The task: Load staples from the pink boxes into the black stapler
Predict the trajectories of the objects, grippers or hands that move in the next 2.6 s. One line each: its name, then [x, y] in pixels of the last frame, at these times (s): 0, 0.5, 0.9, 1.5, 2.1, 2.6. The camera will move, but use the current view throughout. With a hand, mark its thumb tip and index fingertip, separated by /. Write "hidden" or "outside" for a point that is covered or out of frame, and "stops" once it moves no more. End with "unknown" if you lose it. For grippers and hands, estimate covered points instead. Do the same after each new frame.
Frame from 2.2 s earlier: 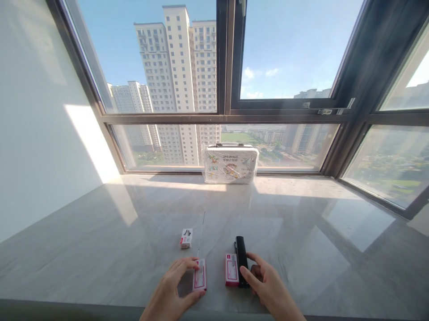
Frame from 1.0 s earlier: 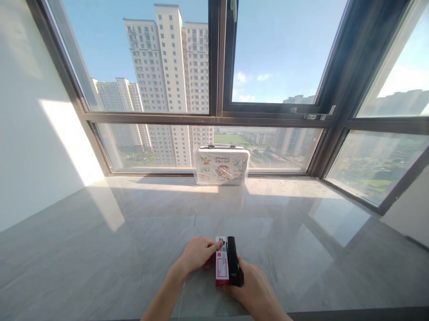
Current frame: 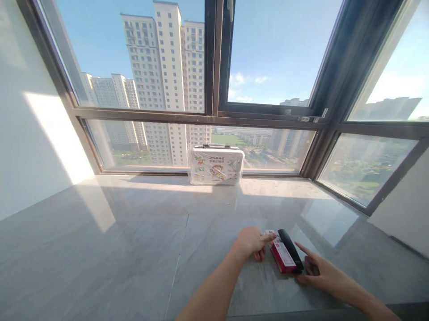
left hand: [276, 235]/[267, 254] [191, 254]/[194, 246] [176, 257]/[173, 237] [183, 248]/[182, 230] [189, 255]/[186, 232] [194, 257]/[188, 234]
right hand: [299, 274]/[296, 252] [281, 287]/[293, 304] [237, 273]/[242, 281] [228, 265]/[231, 243] [227, 256]/[233, 237] [228, 255]/[234, 236]

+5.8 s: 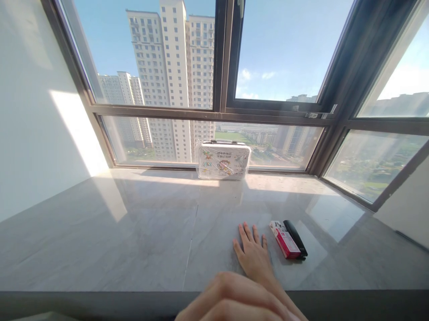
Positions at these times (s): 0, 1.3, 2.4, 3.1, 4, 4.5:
black stapler: [296, 238] [236, 240] [240, 248] [219, 238] [239, 240] [237, 239]
pink staple box: [290, 243] [211, 239] [187, 227] stops
pink staple box: hidden hidden [210, 246] [219, 266] [230, 259] [222, 259]
small white box with stapler picture: [278, 228] [213, 225] stops
left hand: [231, 277]/[238, 265] [215, 244]/[210, 231] [210, 241]/[209, 231] [225, 276]/[227, 246] [219, 270]/[219, 257] [216, 269]/[218, 254]
right hand: [238, 241]/[241, 225] [237, 232]/[235, 239] [237, 249]/[241, 243] [216, 239]/[216, 232] [238, 254]/[241, 266] [222, 240]/[222, 241]

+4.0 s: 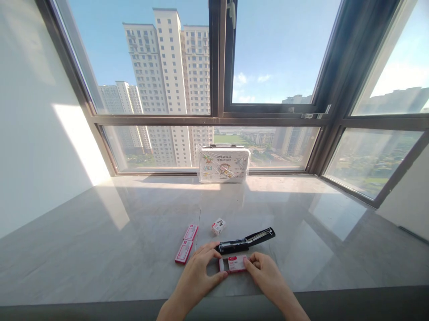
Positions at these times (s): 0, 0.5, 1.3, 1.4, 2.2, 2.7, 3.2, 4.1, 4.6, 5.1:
black stapler: [243, 243] [241, 242] [241, 244] [241, 244] [239, 243] [227, 240] [227, 240] [249, 252] [198, 249] [186, 246]
pink staple box: [191, 233] [191, 233] [191, 233] [191, 233] [191, 233] [191, 233] [191, 233] [210, 225] [182, 236] [172, 234]
pink staple box: [235, 263] [227, 263] [225, 264] [229, 263] [177, 255] stops
small white box with stapler picture: [219, 226] [219, 226] [219, 226] [219, 226] [219, 226] [219, 226] [219, 226] [219, 226] [191, 236] [180, 233]
left hand: [224, 274]/[224, 262] [222, 274]/[223, 259] [221, 274]/[220, 259] [218, 268]/[216, 260] [225, 258]/[227, 253] [239, 272]/[237, 261] [193, 254]/[188, 253] [218, 239]/[218, 222] [189, 251]/[193, 236] [176, 247]/[180, 234]
right hand: [243, 258]/[247, 269] [227, 243]/[226, 245] [230, 265]/[228, 267] [238, 259]/[238, 264] [254, 232]/[252, 232] [227, 247]/[231, 241] [227, 245]/[232, 239] [245, 245]/[248, 257] [197, 247]/[196, 251] [186, 248]/[184, 254]

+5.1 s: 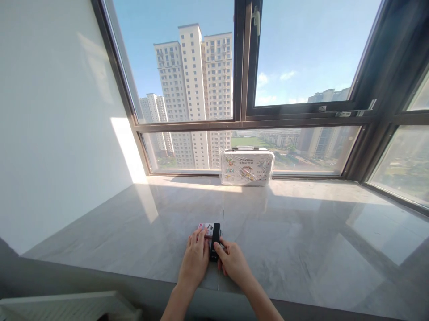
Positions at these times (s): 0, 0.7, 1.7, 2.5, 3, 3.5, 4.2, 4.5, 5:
left hand: [206, 241]/[209, 230] [205, 241]/[208, 230] [257, 264]/[253, 242] [256, 261]/[254, 241] [256, 260]/[253, 240] [256, 246]/[252, 230] stops
right hand: [215, 242]/[213, 248] [215, 244]/[212, 250] [268, 245]/[269, 230] [266, 245]/[267, 230] [265, 245]/[267, 230] [261, 247]/[266, 231] stops

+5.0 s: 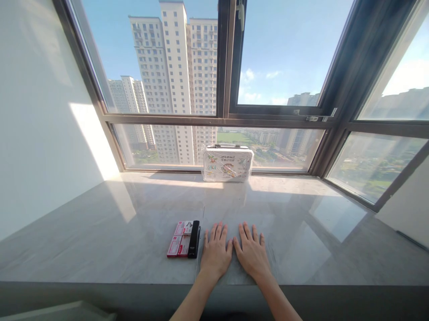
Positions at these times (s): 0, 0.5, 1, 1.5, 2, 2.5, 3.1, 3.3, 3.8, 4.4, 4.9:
black stapler: [194, 239] [194, 239] [194, 239] [194, 239] [194, 239] [194, 237] [229, 235] [232, 233] [240, 232] stops
pink staple box: [184, 247] [184, 247] [184, 247] [184, 247] [184, 247] [184, 247] [184, 247] [184, 247] [186, 244] [238, 252] [228, 253]
left hand: [231, 241]/[229, 226] [232, 242]/[229, 227] [232, 244]/[228, 229] [232, 244]/[228, 229] [232, 244]/[229, 229] [222, 292]/[229, 272] [230, 260]/[233, 241] [226, 254]/[226, 236] [199, 254]/[197, 237] [223, 259]/[226, 242] [221, 259]/[224, 239]

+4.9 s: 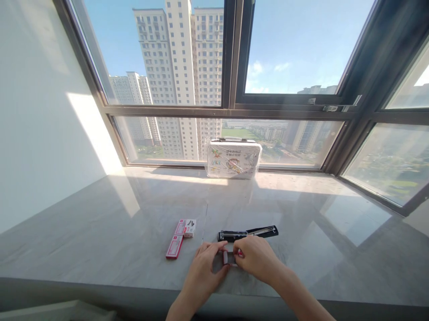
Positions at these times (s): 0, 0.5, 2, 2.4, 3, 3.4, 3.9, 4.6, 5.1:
black stapler: [246, 235] [246, 235] [243, 241] [237, 243] [252, 239] [251, 251] [242, 253] stops
pink staple box: [174, 246] [174, 246] [174, 246] [174, 246] [174, 246] [174, 246] [196, 251] [233, 260] [232, 258]
pink staple box: [233, 258] [242, 256] [239, 258] [239, 258] [245, 260] [232, 260] [232, 268] stops
left hand: [225, 266]/[228, 243] [228, 255]/[229, 249] [228, 250]/[225, 242] [227, 250]/[226, 243] [231, 271]/[253, 258] [232, 274]/[234, 251] [187, 247]/[196, 235] [236, 279]/[235, 245] [181, 230]/[187, 220]
right hand: [240, 255]/[237, 257] [255, 263]/[251, 251] [243, 247]/[242, 248] [246, 234]/[246, 231] [248, 234]/[256, 239] [251, 246]/[244, 246] [246, 253]/[247, 241] [243, 255]/[244, 244] [244, 256]/[244, 245]

